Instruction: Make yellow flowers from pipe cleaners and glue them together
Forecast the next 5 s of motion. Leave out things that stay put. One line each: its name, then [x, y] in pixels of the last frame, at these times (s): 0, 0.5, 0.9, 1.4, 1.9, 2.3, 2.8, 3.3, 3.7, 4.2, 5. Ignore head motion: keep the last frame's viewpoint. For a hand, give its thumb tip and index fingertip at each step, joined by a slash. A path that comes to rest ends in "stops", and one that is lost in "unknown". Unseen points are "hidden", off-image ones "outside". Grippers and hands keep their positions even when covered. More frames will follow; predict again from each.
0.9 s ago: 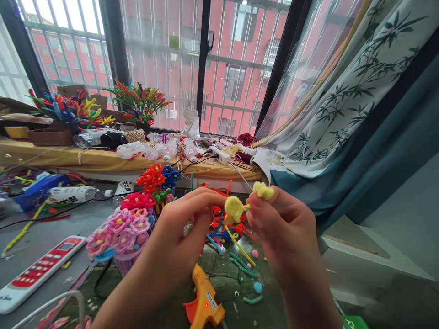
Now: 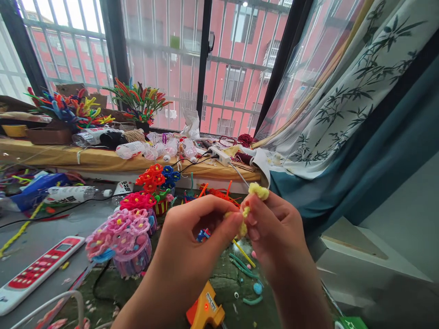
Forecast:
yellow pipe cleaner flower: [248, 207] [245, 205] [238, 197] [234, 213] [225, 207] [223, 196] [221, 189] [226, 189] [225, 189] [222, 190] [227, 212]
left hand: [243, 219]/[245, 230] [242, 209]/[245, 231] [237, 205]/[231, 216] [242, 222]/[238, 223] [231, 209]/[229, 224] [236, 208]/[231, 211] [228, 197]/[230, 203] [229, 202]/[232, 205] [226, 201]/[231, 200] [222, 201]/[227, 209] [222, 212]/[227, 214]
right hand: [247, 195]/[249, 210] [241, 202]/[241, 212] [227, 218]/[234, 212] [225, 226]/[234, 234] [224, 227]/[225, 221] [236, 209]/[234, 213] [225, 211]/[228, 203] [235, 211]/[234, 210] [238, 210]/[231, 209] [234, 204]/[230, 208] [229, 218]/[227, 229]

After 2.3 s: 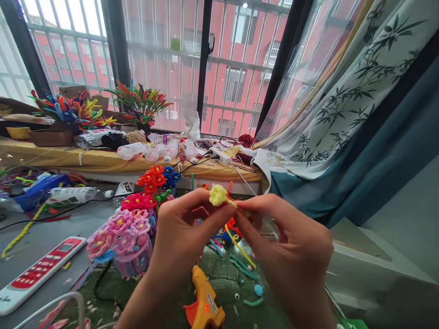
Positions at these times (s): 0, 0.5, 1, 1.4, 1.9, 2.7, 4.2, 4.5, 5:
yellow pipe cleaner flower: [222, 197] [220, 190] [225, 190] [224, 190] [221, 191] [226, 213] [234, 221] [241, 237] [224, 229]
left hand: [235, 209]/[230, 212] [227, 198]/[229, 204] [228, 203]/[231, 206] [225, 202]/[230, 201] [221, 202]/[226, 211] [221, 213]/[226, 216] [223, 221]/[233, 229] [230, 228]/[243, 239] [236, 229]/[234, 220]
right hand: [235, 210]/[234, 214] [225, 212]/[227, 204] [235, 212]/[233, 211] [237, 211]/[230, 210] [233, 205]/[229, 209] [228, 219]/[226, 231] [230, 225]/[232, 237] [238, 242]/[237, 257] [222, 232]/[221, 238]

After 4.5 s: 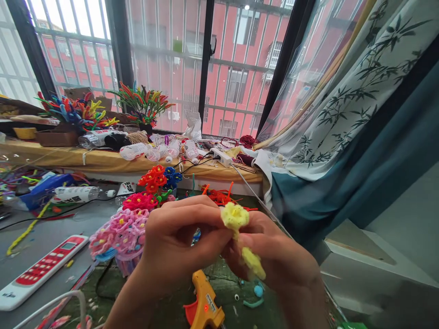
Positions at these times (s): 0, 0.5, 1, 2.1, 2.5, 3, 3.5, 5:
yellow pipe cleaner flower: [239, 236] [224, 228] [230, 230] [204, 195] [205, 190] [198, 192] [206, 195] [232, 213]
left hand: [230, 228]/[242, 238] [235, 227]/[233, 219] [227, 229]/[225, 220] [204, 189]/[196, 207] [206, 188]/[199, 193] [196, 182]/[190, 189] [199, 184]/[195, 190] [223, 213]/[220, 234]
right hand: [236, 241]/[236, 256] [221, 231]/[220, 236] [225, 228]/[224, 247] [208, 230]/[215, 227] [216, 205]/[217, 217] [219, 209]/[223, 223] [218, 208]/[213, 214] [232, 204]/[234, 210]

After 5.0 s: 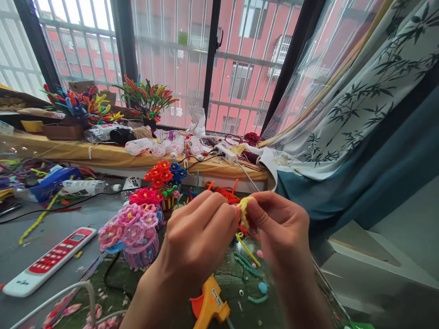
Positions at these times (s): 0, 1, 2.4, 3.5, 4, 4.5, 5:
yellow pipe cleaner flower: [244, 210] [241, 197] [238, 200] [236, 215] [236, 208] [233, 198] [237, 195]
left hand: [236, 210]/[232, 231] [236, 205]/[240, 204] [238, 203]/[233, 211] [239, 222]/[226, 239] [242, 212]/[238, 220] [236, 200]/[229, 204] [233, 191]/[229, 196]
right hand: [245, 201]/[246, 207] [240, 197]/[243, 200] [231, 213]/[234, 213] [238, 212]/[246, 219] [234, 205]/[242, 207] [232, 198]/[233, 200] [243, 188]/[244, 189]

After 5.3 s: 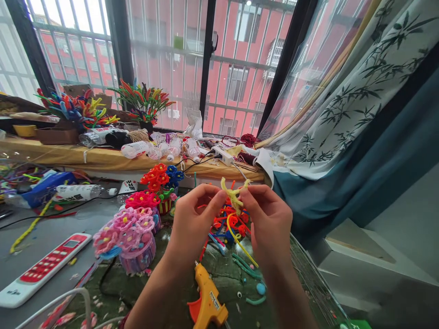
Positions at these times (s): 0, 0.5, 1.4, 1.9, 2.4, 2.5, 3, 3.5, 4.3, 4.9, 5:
yellow pipe cleaner flower: [234, 195] [237, 194] [232, 206] [231, 201] [234, 205] [232, 202] [235, 194] [233, 195] [236, 201] [237, 225] [238, 222]
left hand: [231, 194]/[227, 203] [240, 210]/[234, 219] [236, 216]/[226, 234] [234, 214]/[223, 230] [228, 218]/[224, 228] [228, 216]/[223, 224] [239, 210]/[232, 220] [230, 214]/[227, 224] [236, 202]/[226, 211] [238, 230]/[229, 246] [238, 228]/[229, 238]
right hand: [241, 190]/[242, 195] [241, 193]/[246, 200] [229, 222]/[234, 226] [237, 214]/[238, 210] [245, 202]/[240, 206] [244, 201]/[241, 204] [235, 200]/[234, 195] [232, 198]/[232, 201] [234, 203]/[237, 208] [231, 235]/[240, 234] [232, 231]/[240, 233]

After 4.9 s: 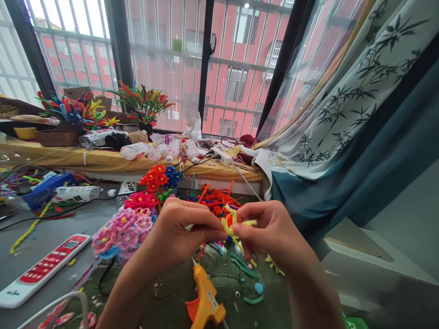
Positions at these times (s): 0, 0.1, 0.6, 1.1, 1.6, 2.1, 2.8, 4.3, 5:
yellow pipe cleaner flower: [233, 224] [233, 221] [235, 235] [231, 216] [234, 216] [237, 218] [239, 219] [232, 217] [227, 219]
left hand: [233, 229]/[224, 245] [233, 227]/[224, 237] [221, 226]/[222, 250] [221, 220]/[220, 229] [217, 212]/[220, 213] [212, 215]/[220, 226] [225, 213]/[223, 223] [219, 215]/[220, 216] [222, 211]/[216, 217]
right hand: [226, 234]/[235, 234] [227, 230]/[235, 232] [228, 247]/[234, 245] [223, 221]/[231, 229] [215, 235]/[231, 241] [219, 232]/[242, 244] [245, 216]/[232, 226] [242, 217]/[227, 218] [231, 216]/[221, 217]

